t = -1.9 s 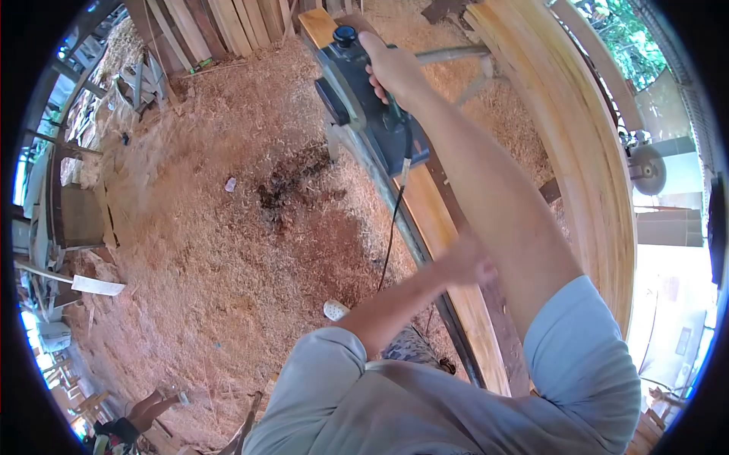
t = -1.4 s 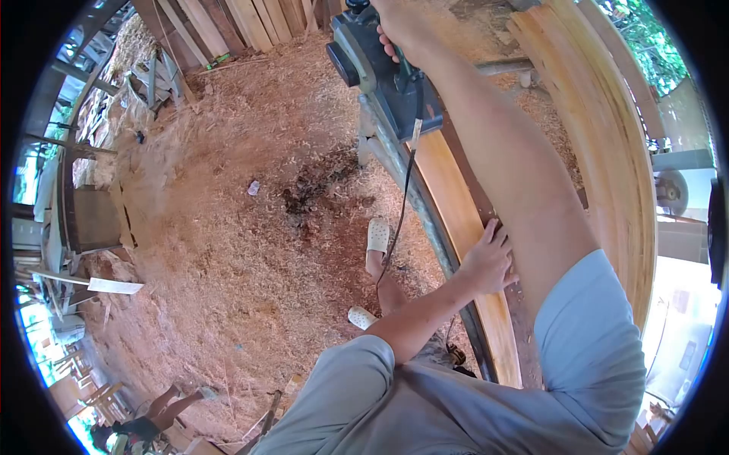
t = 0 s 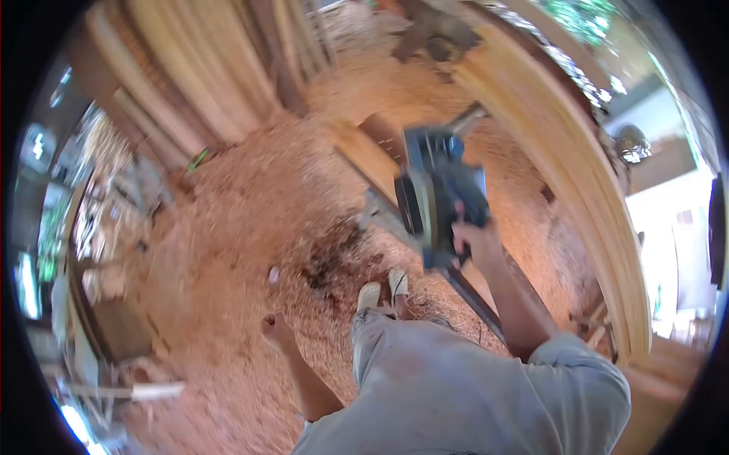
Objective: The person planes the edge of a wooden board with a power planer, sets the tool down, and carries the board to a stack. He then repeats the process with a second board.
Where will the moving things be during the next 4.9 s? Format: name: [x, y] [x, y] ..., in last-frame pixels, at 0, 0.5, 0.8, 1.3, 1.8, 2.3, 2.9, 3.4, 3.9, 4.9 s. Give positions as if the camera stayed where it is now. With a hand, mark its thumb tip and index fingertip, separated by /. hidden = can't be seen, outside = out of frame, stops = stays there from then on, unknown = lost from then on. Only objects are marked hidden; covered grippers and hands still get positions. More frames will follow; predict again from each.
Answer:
dark grey corded power planer: [440, 196] [521, 419] outside outside outside outside [583, 454] [591, 434] [586, 431] [586, 430]
long yellow-orange wooden board: [484, 287] [484, 287] [526, 341] [543, 340] [559, 363] [557, 384] [562, 404] stops
left hand: [278, 312]/[278, 321] [489, 242]/[485, 237] [521, 348]/[527, 334] [531, 330]/[533, 324] [564, 387]/[569, 374] [565, 405]/[565, 397] [578, 397]/[568, 394] [573, 401]/[565, 399] [571, 396]/[562, 396] [573, 401]/[568, 401]
right hand: [456, 227]/[456, 210] [512, 428]/[515, 427] outside outside outside outside outside/[582, 454] [595, 437]/[589, 440] [593, 438]/[588, 438] [592, 435]/[587, 434]

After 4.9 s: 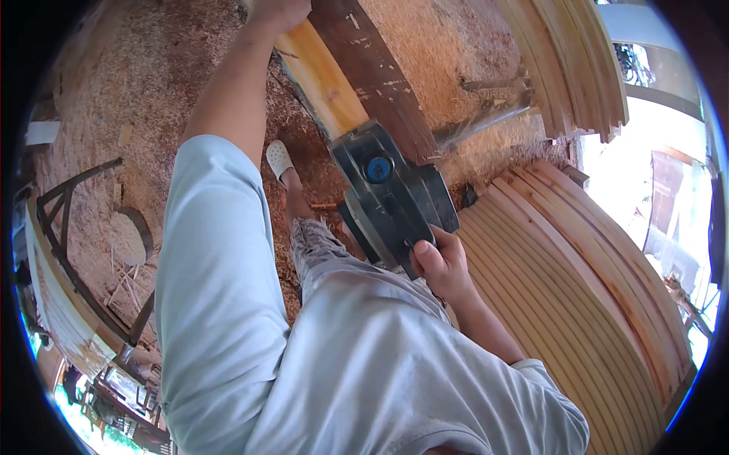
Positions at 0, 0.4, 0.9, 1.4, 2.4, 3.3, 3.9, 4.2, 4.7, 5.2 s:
dark grey corded power planer: [393, 199] [354, 146] [310, 92] [309, 92] outside outside outside outside outside hidden
left hand: outside outside outside [430, 213]/[440, 190] [426, 217]/[429, 203] [352, 171]/[346, 166] [244, 139]/[234, 140] [337, 17]/[338, 17] [340, 35]/[339, 30] [343, 47]/[345, 41]
right hand: [417, 242]/[412, 249] [372, 160]/[372, 185] [307, 51]/[318, 93] [299, 47]/[310, 89] unknown

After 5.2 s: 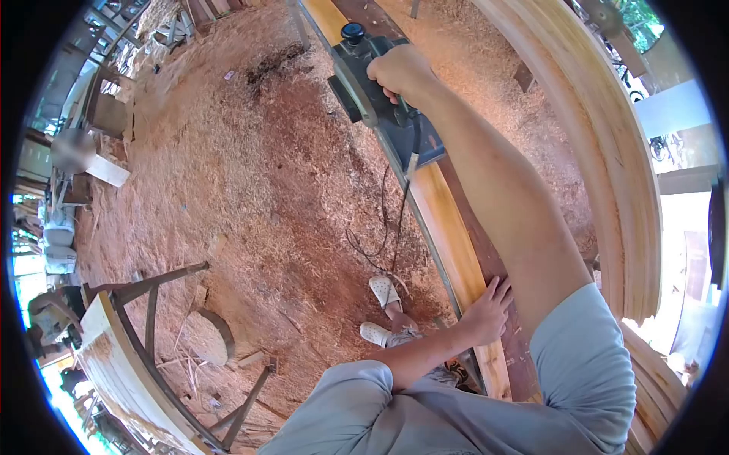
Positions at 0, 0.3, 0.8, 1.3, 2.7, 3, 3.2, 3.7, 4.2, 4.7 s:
dark grey corded power planer: [382, 97] [377, 88] [369, 79] [337, 31] hidden outside outside outside outside outside
left hand: [505, 324]/[502, 308] [505, 326]/[504, 311] [464, 210]/[463, 203] [460, 215]/[455, 213] unknown
right hand: [375, 71]/[381, 86] [372, 67]/[376, 84] [371, 66]/[379, 72] [333, 20]/[342, 28] unknown

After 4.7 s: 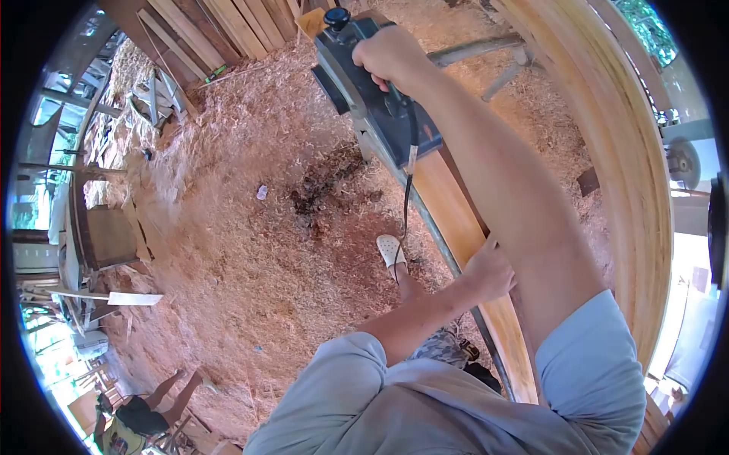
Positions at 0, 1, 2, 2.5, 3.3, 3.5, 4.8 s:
dark grey corded power planer: [371, 89] [315, 28] [470, 428] outside outside outside [566, 423]
long yellow-orange wooden board: [465, 239] [465, 239] [465, 239] [465, 239] [501, 308] [485, 333] [537, 447]
left hand: [518, 273]/[520, 258] [519, 272]/[520, 261] [324, 287]/[316, 279] [508, 339]/[515, 310] [530, 341]/[506, 324] [527, 347]/[501, 337] outside
right hand: [361, 55]/[372, 75] outside outside outside outside outside [578, 443]/[581, 440]

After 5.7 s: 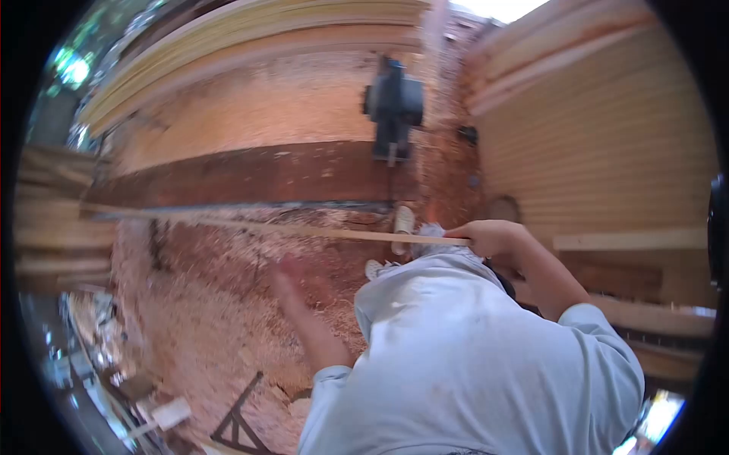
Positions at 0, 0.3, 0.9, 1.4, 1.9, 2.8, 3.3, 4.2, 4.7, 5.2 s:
long yellow-orange wooden board: [273, 229] [342, 237] [430, 69] outside outside outside outside hidden hidden hidden
long pale wooden board: hidden hidden hidden hidden hidden hidden hidden [274, 33] [255, 47] [259, 50]
left hand: [266, 259]/[282, 253] [215, 234]/[233, 214] outside outside outside outside [449, 91]/[441, 98] [497, 250]/[492, 255] [463, 279]/[462, 280] [499, 247]/[501, 247]
right hand: [476, 249]/[445, 237] [566, 265]/[552, 251] [524, 151]/[530, 131] [619, 113]/[620, 112] [642, 75]/[654, 78] [641, 74]/[655, 80] [630, 65]/[637, 67] [397, 40]/[394, 49] [402, 45]/[399, 53] [399, 66]/[384, 59]

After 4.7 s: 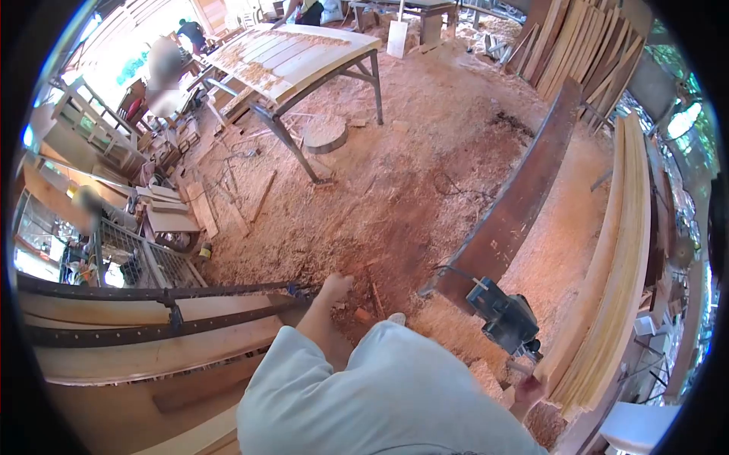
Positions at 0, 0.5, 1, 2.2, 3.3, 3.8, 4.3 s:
dark grey corded power planer: [505, 318] [505, 318] [505, 318] [505, 318] [503, 314] [505, 314] [488, 320]
long pale wooden board: [604, 250] [600, 254] [602, 230] [574, 160] [530, 151] [520, 132] [508, 132]
left hand: [348, 282]/[345, 285] [334, 337]/[330, 341] [343, 324]/[334, 323] [544, 255]/[540, 256] [468, 278]/[458, 261] [458, 254]/[453, 238] [453, 259]/[447, 246]
right hand: [545, 374]/[540, 369] [530, 362]/[543, 355] [515, 369]/[520, 363] [491, 285]/[504, 281] [524, 313]/[512, 315] [541, 318]/[530, 317] [509, 303]/[495, 309]

